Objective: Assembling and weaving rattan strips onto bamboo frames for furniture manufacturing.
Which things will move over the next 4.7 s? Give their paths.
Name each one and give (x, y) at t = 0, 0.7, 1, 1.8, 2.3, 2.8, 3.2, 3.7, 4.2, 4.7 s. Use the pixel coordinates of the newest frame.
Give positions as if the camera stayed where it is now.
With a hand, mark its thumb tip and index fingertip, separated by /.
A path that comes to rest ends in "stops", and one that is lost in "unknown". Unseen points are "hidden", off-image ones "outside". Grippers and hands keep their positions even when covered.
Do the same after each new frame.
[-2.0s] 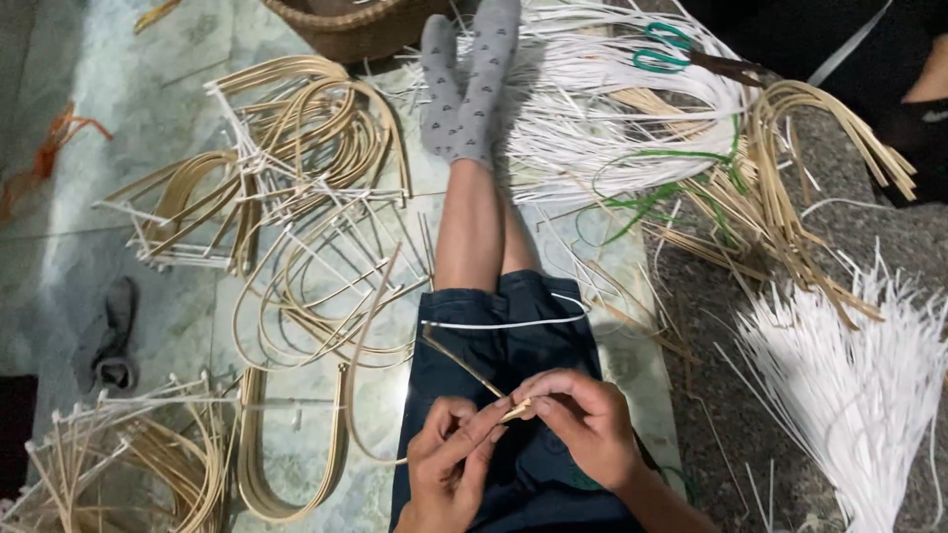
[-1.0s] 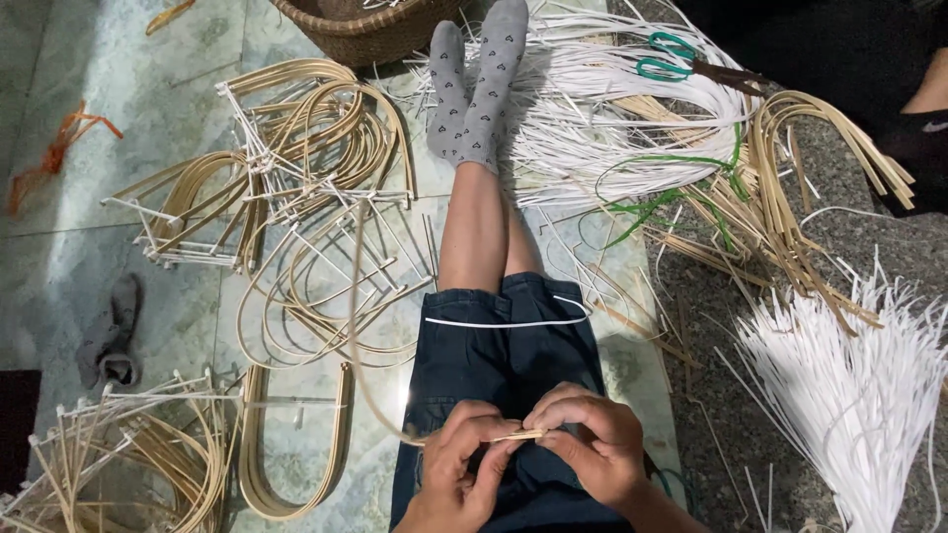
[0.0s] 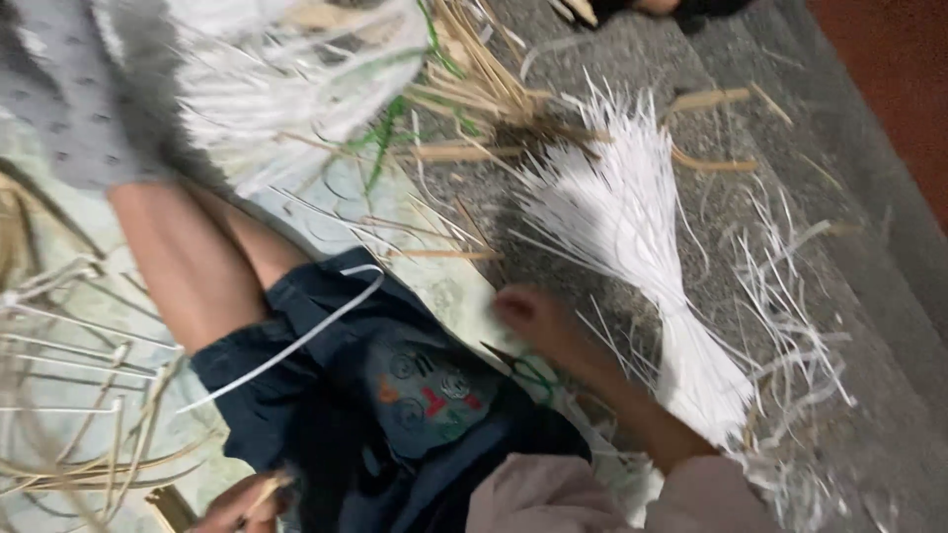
curved tan bamboo strip: (67, 496) (77, 519) outside outside outside outside outside outside outside outside
white binding strip: hidden hidden hidden (341, 457) (279, 509) (375, 472) (314, 434) (310, 437) (376, 415) (312, 425)
left hand: (267, 486)/(284, 479) (238, 490)/(254, 484) (268, 482)/(262, 477) (266, 527)/(260, 503) (235, 516)/(232, 492) (337, 506)/(341, 488) (287, 490)/(284, 470) (291, 487)/(284, 463) (255, 502)/(246, 474) (267, 499)/(261, 470)
right hand: (498, 319)/(498, 313) (615, 480)/(616, 469) (623, 444)/(620, 435) (413, 414)/(410, 413) unknown

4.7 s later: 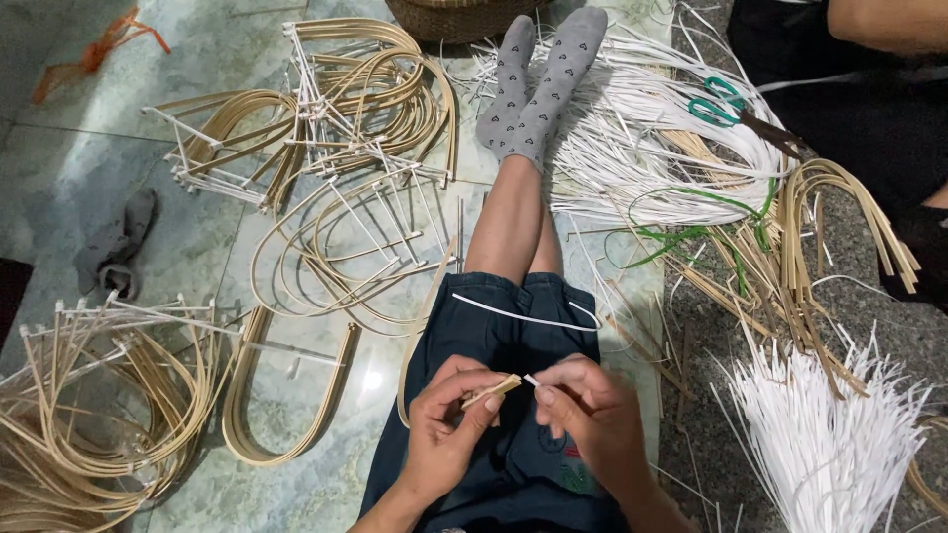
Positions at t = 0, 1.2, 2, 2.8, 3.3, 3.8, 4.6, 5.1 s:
curved tan bamboo strip: (401, 406) (402, 396) (390, 398) (382, 390) (402, 377) (393, 380) (411, 392) (418, 395)
white binding strip: (539, 386) (549, 395) (545, 387) (583, 401) (577, 383) (585, 417) (577, 392) (583, 404)
left hand: (497, 399)/(506, 380) (514, 408)/(527, 384) (506, 391)/(519, 363) (527, 400)/(546, 378) (541, 427)/(567, 408) (548, 415)/(556, 400) (543, 403)/(554, 377) (542, 409)/(553, 383)
right hand: (541, 393)/(537, 382) (553, 402)/(555, 391) (561, 402)/(545, 391) (566, 404)/(569, 389) (572, 386)/(575, 382) (595, 418)/(597, 413) (596, 403)/(592, 383) (571, 398)/(565, 390)

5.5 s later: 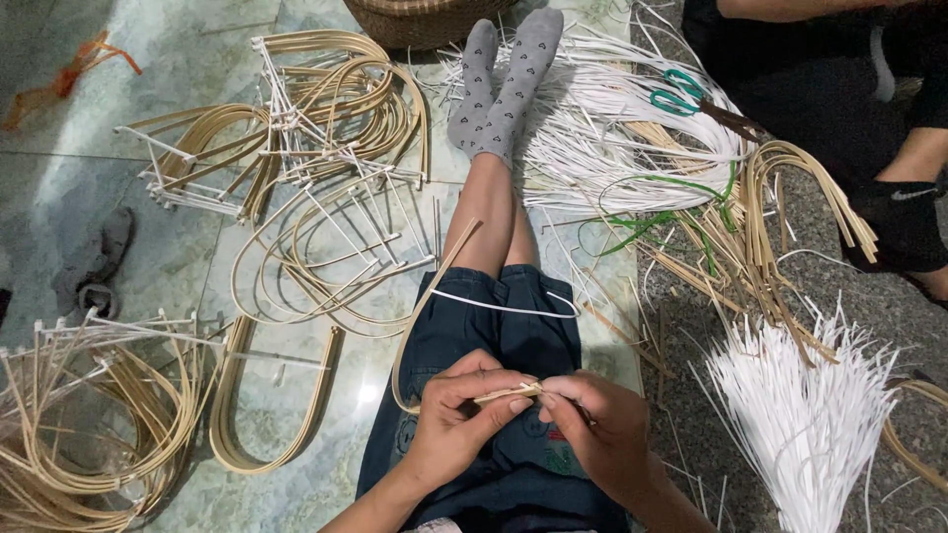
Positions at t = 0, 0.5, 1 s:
curved tan bamboo strip: (397, 394) (377, 370) (389, 379)
white binding strip: (545, 392) (567, 392) (548, 400)
left hand: (523, 407)/(531, 382) (535, 412)/(553, 395) (534, 420)/(536, 410)
right hand: (549, 398)/(542, 386) (554, 399)/(565, 385) (568, 402)/(562, 386)

